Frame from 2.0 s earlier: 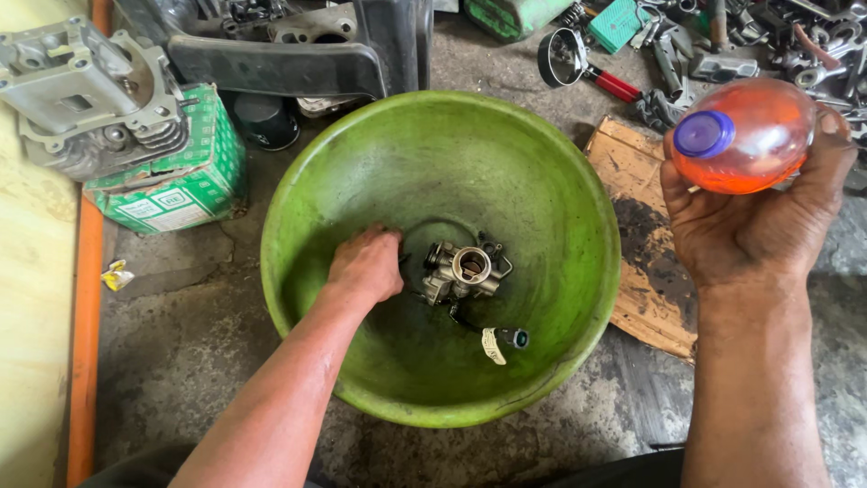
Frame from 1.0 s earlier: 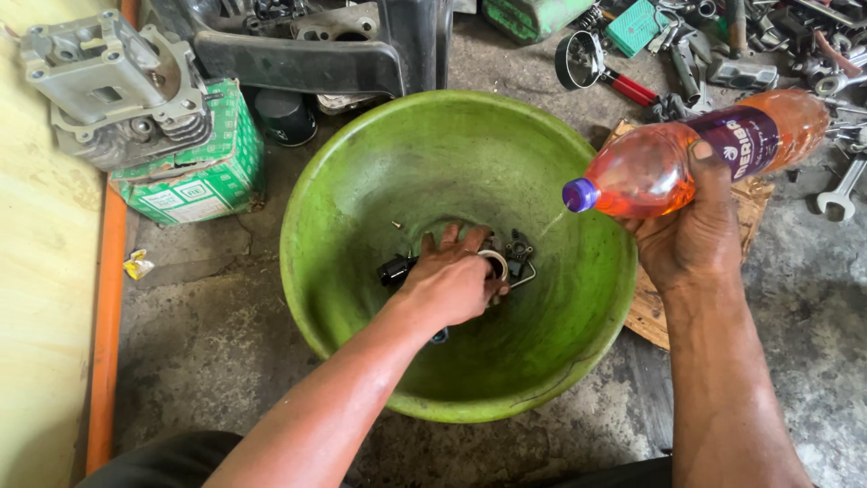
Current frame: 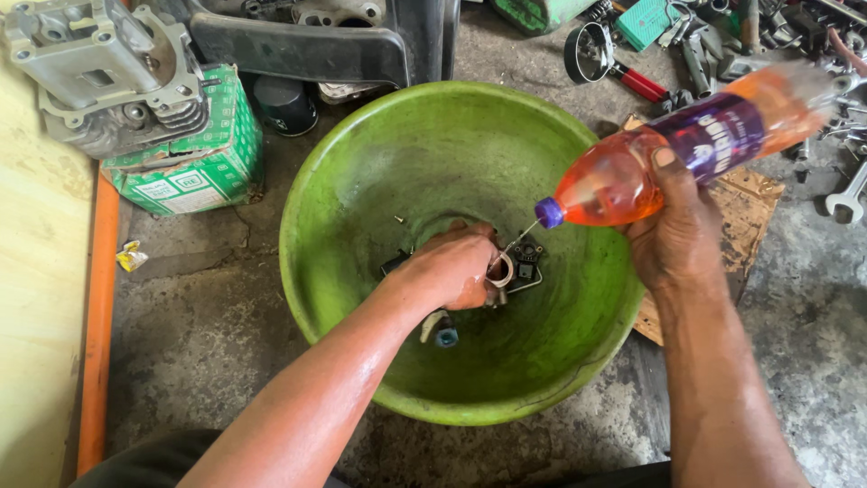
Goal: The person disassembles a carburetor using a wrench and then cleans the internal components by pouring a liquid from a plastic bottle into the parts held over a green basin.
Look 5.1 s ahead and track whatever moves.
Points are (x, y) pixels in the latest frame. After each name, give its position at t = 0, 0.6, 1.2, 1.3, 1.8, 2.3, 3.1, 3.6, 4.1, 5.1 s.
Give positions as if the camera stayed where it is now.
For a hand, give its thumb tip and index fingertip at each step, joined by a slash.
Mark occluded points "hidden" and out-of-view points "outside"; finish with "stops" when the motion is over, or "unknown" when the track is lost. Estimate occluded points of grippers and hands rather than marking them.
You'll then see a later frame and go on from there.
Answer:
plastic bottle of orange liquid with purple cap and label: (691, 149) (727, 139) (725, 138) (727, 139) (725, 139) (715, 145) (730, 142) (727, 145) (725, 144) (718, 147)
left hand: (493, 301)/(486, 275) (514, 285)/(483, 274) (491, 287)/(493, 273) (484, 281)/(492, 265) (478, 278)/(481, 256) (472, 274)/(460, 275) (467, 267)/(470, 258) (472, 266)/(481, 249) (460, 305)/(477, 279) (480, 311)/(465, 262)
right hand: (663, 157)/(649, 140) (670, 152)/(688, 129) (673, 153)/(691, 130) (678, 153)/(696, 129) (677, 149)/(693, 125) (707, 145)/(680, 130) (752, 135)/(694, 122) (751, 144)/(692, 121) (756, 140)/(691, 123) (749, 134)/(686, 120)

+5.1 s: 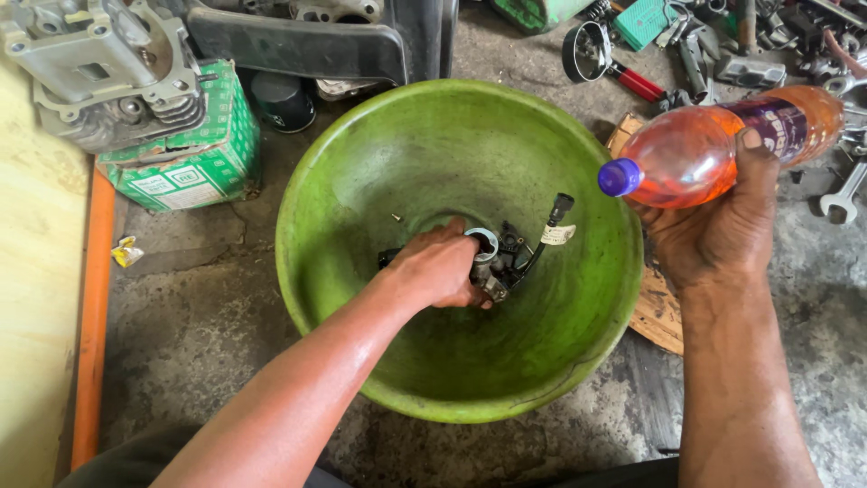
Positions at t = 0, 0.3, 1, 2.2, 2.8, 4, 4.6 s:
left hand: (481, 308)/(467, 259) (468, 298)/(470, 268) (489, 314)/(488, 261) (465, 285)/(492, 257) (502, 273)/(483, 270) (484, 281)/(488, 270) (499, 285)/(478, 270)
right hand: (757, 133)/(693, 120) (756, 140)/(695, 118) (757, 138)/(694, 113) (763, 133)/(694, 123) (760, 134)/(689, 117) (720, 141)/(675, 125) (702, 148)/(701, 133)

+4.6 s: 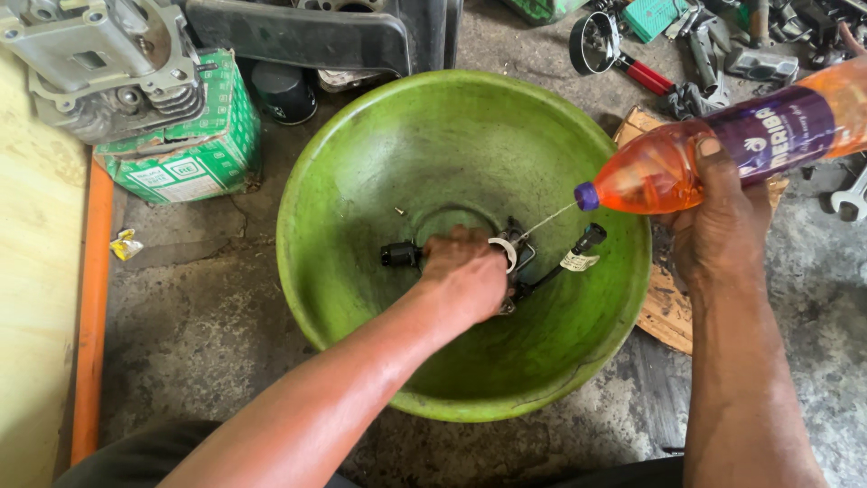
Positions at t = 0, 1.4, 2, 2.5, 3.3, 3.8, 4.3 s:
plastic bottle of orange liquid with purple cap and label: (738, 146) (746, 141) (742, 141) (756, 142) (858, 302) (836, 324) outside
metal carburetor body with tagged black hose: (501, 268) (505, 268) (502, 259) (505, 262) (517, 230) (508, 222) (497, 237)
left hand: (501, 284)/(479, 269) (486, 290)/(491, 268) (465, 290)/(469, 252) (486, 295)/(492, 259) (520, 270)/(527, 171) (538, 270)/(506, 168) (466, 226)/(464, 204)
right hand: (710, 145)/(708, 129) (713, 139)/(740, 122) (711, 138)/(737, 124) (734, 132)/(718, 126) outside outside outside/(858, 280)

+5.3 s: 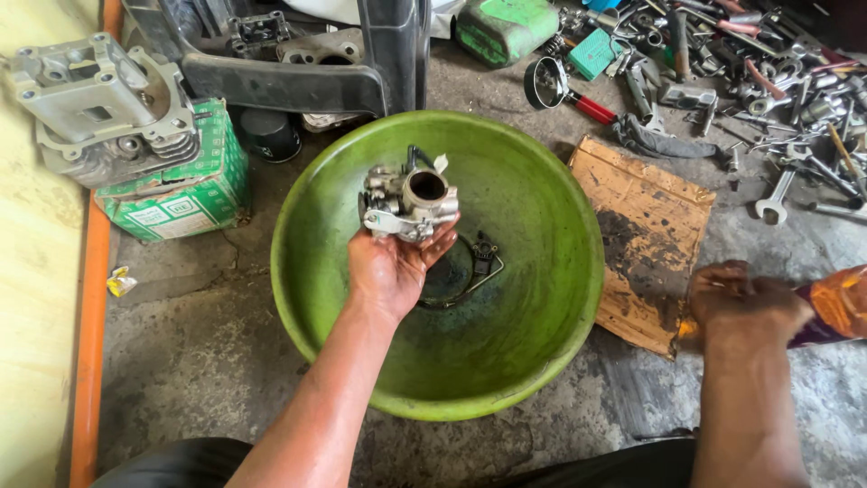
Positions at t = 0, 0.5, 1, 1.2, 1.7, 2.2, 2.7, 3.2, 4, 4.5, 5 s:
plastic bottle of orange liquid with purple cap and label: (813, 309) (793, 308) (781, 283) (785, 254) (767, 216) (685, 194) (669, 186) (684, 180) (658, 182) (650, 180) (670, 182)
metal carburetor body with tagged black hose: (410, 203) (417, 218) (437, 259) (445, 260) (445, 268) (418, 265) (410, 253) (384, 213) (439, 281) (431, 278) (443, 281)
left hand: (387, 203)/(420, 183) (371, 194)/(415, 187) (414, 217)/(432, 228) (427, 233)/(447, 237) (429, 257)/(433, 249) (392, 267)/(381, 239) (405, 280)/(403, 241) (342, 232)/(397, 214) (428, 275)/(418, 272) (407, 256)/(428, 254) (425, 271)/(417, 276)
right hand: (774, 290)/(749, 268) (848, 357)/(810, 284) (848, 276)/(799, 247) (853, 257)/(767, 227) (846, 225)/(750, 183) (761, 191)/(698, 162) (744, 184)/(684, 157) (760, 179)/(700, 152) (689, 170)/(647, 153) (696, 165)/(643, 148) (665, 173)/(658, 164)

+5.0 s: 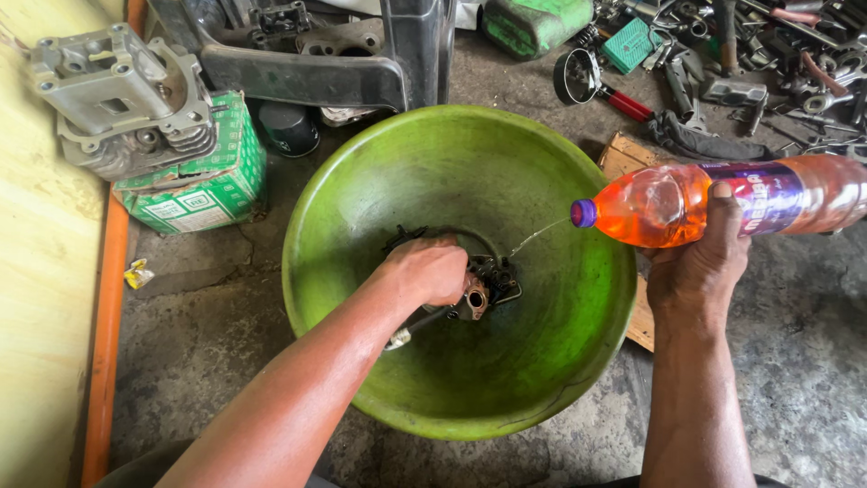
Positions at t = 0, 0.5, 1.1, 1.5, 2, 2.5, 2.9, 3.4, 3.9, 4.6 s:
plastic bottle of orange liquid with purple cap and label: (732, 201) (733, 199) (740, 200) (741, 200) (734, 194) (725, 188) (715, 187) (709, 188) stops
metal carburetor body with tagged black hose: (467, 291) (476, 283) (472, 281) (441, 268) (441, 262) (467, 266) stops
left hand: (450, 280)/(441, 284) (466, 281)/(457, 264) (464, 272)/(463, 261) (455, 285)/(451, 283) (449, 292)/(434, 283) (455, 292)/(448, 272) (473, 272)/(458, 282) (473, 277)/(454, 280) (479, 279)/(451, 265) (460, 270)/(454, 266)
right hand: (728, 191)/(717, 179) (723, 189)/(750, 188) (738, 190)/(780, 195) (743, 191)/(785, 192) (735, 186)/(780, 184) (725, 182)/(770, 175) (720, 183)/(759, 180) (715, 181)/(769, 173) stops

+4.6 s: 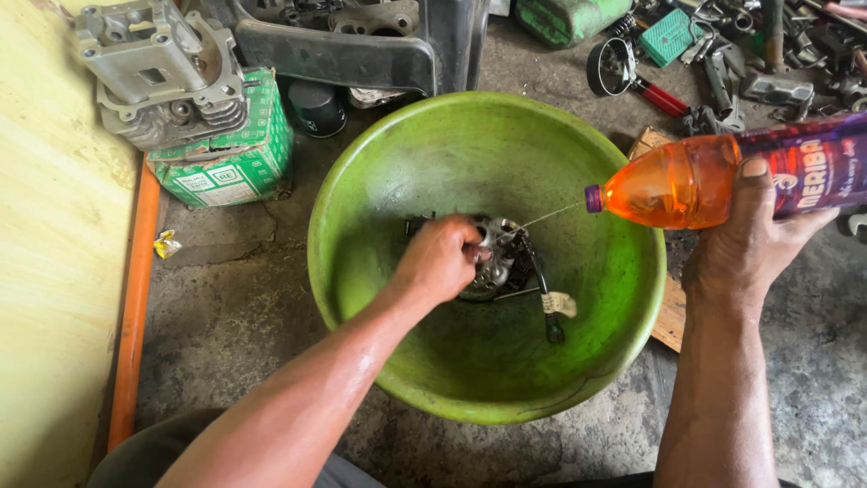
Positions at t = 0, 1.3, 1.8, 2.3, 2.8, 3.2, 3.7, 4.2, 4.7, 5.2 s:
plastic bottle of orange liquid with purple cap and label: (752, 174) (741, 173) (734, 174) (746, 172) (746, 174) (743, 176) (743, 171) (734, 174) (732, 173) (723, 174)
metal carburetor body with tagged black hose: (489, 255) (500, 267) (493, 266) (498, 273) stops
left hand: (484, 255)/(477, 251) (470, 254)/(485, 244) (473, 262)/(485, 241) (475, 289)/(495, 268) (465, 292)/(504, 274) (464, 282)/(487, 278) (452, 283)/(496, 274) (474, 275)/(484, 266) (477, 283)/(499, 269) (470, 279)/(488, 262)
right hand: (756, 173)/(816, 163) (751, 165)/(797, 158) (746, 168)/(795, 157) (757, 166)/(806, 154) (755, 170)/(805, 156) (754, 171)/(804, 155) (754, 169)/(803, 153) (745, 170)/(790, 152) (743, 173)/(785, 156) (725, 175)/(783, 145)

